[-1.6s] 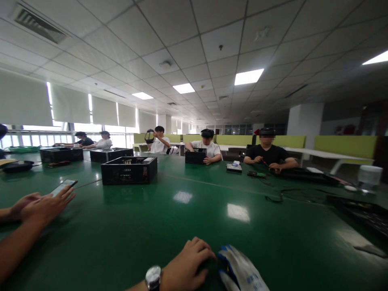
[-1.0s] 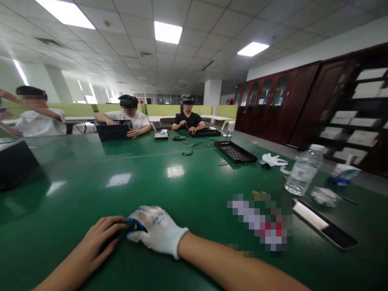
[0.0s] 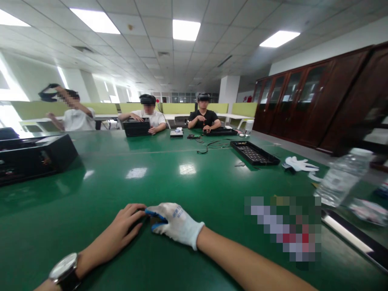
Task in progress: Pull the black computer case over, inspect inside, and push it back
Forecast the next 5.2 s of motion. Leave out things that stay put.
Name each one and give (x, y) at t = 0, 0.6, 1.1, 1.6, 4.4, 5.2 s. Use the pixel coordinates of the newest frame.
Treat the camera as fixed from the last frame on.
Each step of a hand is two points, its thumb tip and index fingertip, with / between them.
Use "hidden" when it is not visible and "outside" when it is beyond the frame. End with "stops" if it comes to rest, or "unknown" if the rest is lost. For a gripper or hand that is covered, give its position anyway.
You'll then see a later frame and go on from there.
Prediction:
black open computer case: (137, 129) (137, 129) (115, 169) (133, 250) (116, 128) (116, 128)
left hand: (141, 222)/(151, 214) (131, 198)/(138, 187) (116, 163)/(111, 164) outside/(116, 268) (123, 220)/(129, 209) (118, 220)/(130, 207)
right hand: (152, 231)/(144, 212) (166, 221)/(156, 204) (183, 183)/(188, 175) (188, 192)/(191, 187) (154, 198)/(155, 191) (159, 202)/(158, 191)

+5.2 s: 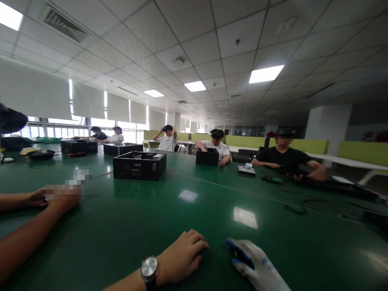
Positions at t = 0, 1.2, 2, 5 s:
black open computer case: (207, 158) (207, 158) (207, 181) (207, 196)
left hand: (200, 260)/(211, 251) (199, 259)/(211, 258) (209, 190)/(211, 182) (173, 212)/(178, 200)
right hand: (238, 262)/(234, 243) (237, 263)/(231, 242) (259, 233)/(260, 225) (208, 229)/(221, 218)

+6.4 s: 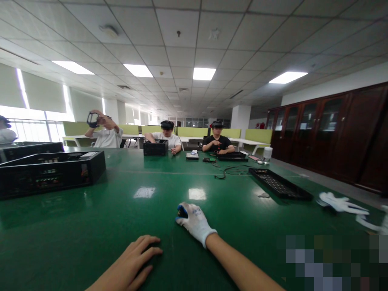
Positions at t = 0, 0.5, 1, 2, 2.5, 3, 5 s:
black open computer case: (156, 149) (156, 149) (156, 149) (151, 176) (142, 209) (134, 285) (142, 210)
left hand: (148, 266)/(163, 255) (148, 266)/(162, 254) (148, 266)/(162, 253) (164, 172)/(164, 167) (160, 205)/(149, 226) (125, 261)/(166, 243) (134, 234)/(158, 227)
right hand: (177, 220)/(179, 209) (181, 212)/(182, 206) (179, 215)/(179, 208) (191, 203)/(192, 197) (201, 195)/(201, 192) (211, 226)/(211, 217) (174, 231)/(174, 219)

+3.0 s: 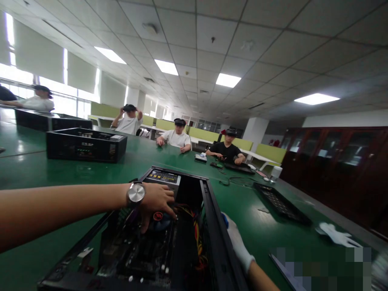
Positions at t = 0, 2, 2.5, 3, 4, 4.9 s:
black open computer case: (158, 238) (167, 190) (177, 146) stops
left hand: (148, 224)/(178, 220) (152, 208)/(171, 208) (168, 188)/(172, 183) (150, 216)/(159, 211) (147, 219)/(162, 206) (152, 224)/(164, 210)
right hand: (214, 218)/(214, 213) (185, 213)/(185, 205) (182, 183)/(184, 181) (185, 186)/(187, 185) (206, 220)/(204, 211) (202, 222)/(200, 213)

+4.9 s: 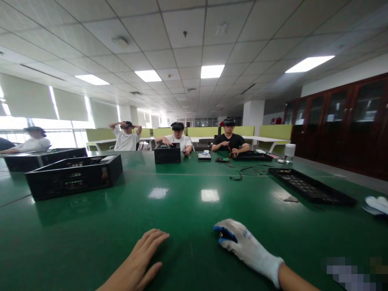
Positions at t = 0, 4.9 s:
left hand: (157, 260)/(168, 237) (162, 276)/(166, 272)
right hand: (221, 240)/(215, 227) (203, 234)/(202, 220)

